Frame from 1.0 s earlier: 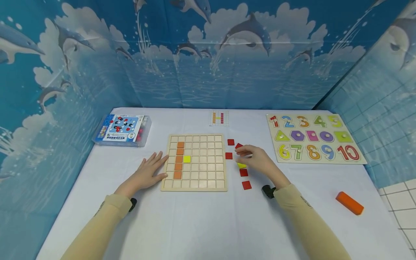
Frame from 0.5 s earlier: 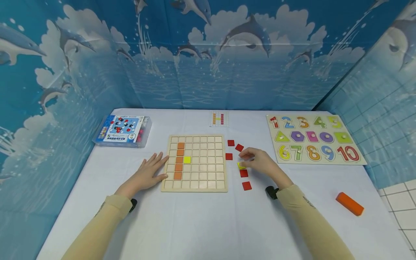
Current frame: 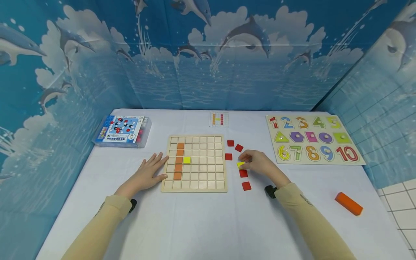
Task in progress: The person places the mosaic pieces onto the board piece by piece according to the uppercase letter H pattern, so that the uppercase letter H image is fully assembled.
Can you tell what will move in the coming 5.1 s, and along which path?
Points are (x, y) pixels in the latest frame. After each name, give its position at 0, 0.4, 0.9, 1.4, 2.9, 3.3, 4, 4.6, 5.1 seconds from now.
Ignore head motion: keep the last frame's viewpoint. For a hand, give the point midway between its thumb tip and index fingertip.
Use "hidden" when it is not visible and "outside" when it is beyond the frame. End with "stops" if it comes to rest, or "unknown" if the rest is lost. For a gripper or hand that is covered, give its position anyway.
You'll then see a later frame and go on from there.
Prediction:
yellow square tile: (240, 165) (242, 165) (240, 164) (211, 155) (194, 160) stops
right hand: (245, 164) (246, 166) (245, 164) (216, 157) (203, 159) (204, 157) (232, 157) (248, 161) (247, 166)

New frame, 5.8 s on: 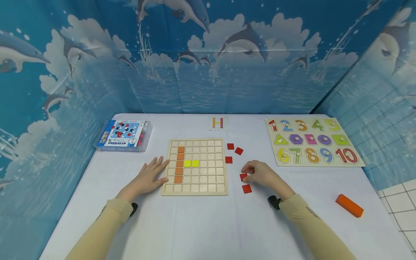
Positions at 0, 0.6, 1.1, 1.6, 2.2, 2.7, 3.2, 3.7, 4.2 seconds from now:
red square tile: (244, 177) (245, 177) (235, 160) (213, 147) (204, 148) stops
right hand: (248, 177) (251, 178) (241, 160) (219, 147) (210, 147) (210, 148) (214, 145) (238, 143) (244, 144)

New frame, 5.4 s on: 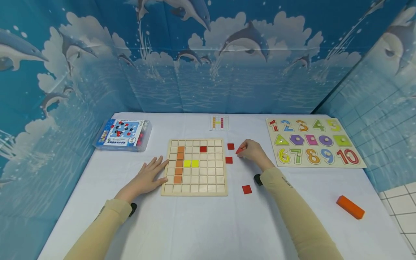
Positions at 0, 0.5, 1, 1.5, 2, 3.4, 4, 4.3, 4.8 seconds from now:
red square tile: (239, 150) (239, 151) (226, 145) (209, 149) (204, 155) stops
right hand: (246, 152) (246, 150) (234, 145) (215, 149) (210, 154) (227, 151) (235, 153) (236, 155) (235, 159)

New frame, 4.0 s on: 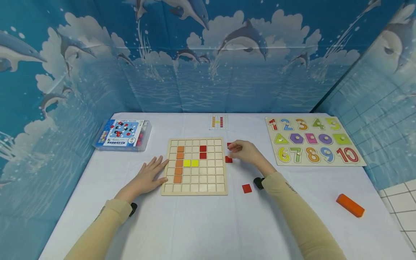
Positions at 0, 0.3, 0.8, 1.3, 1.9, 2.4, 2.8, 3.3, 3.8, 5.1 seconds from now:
red square tile: (229, 160) (229, 160) (228, 159) (231, 160) (229, 155) (211, 153) (204, 157) (203, 162) stops
right hand: (235, 152) (235, 154) (234, 158) (237, 160) (236, 155) (218, 153) (211, 156) (209, 161) (210, 162) (246, 170)

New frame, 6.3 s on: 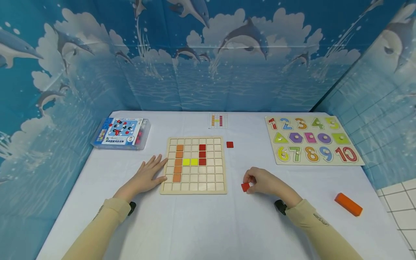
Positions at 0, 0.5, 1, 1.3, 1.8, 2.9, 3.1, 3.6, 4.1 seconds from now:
red square tile: (245, 186) (248, 184) (234, 174) (220, 169) (206, 168) (203, 170) stops
right hand: (252, 188) (254, 186) (241, 175) (228, 169) (213, 167) (211, 169) (216, 163) (233, 145) (236, 140)

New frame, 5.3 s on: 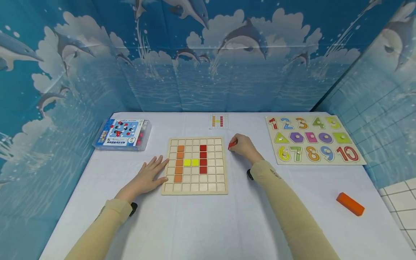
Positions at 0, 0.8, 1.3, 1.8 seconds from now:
red square tile: (232, 144) (223, 155) (207, 169) hidden
right hand: (237, 147) (230, 154) (214, 168) unknown

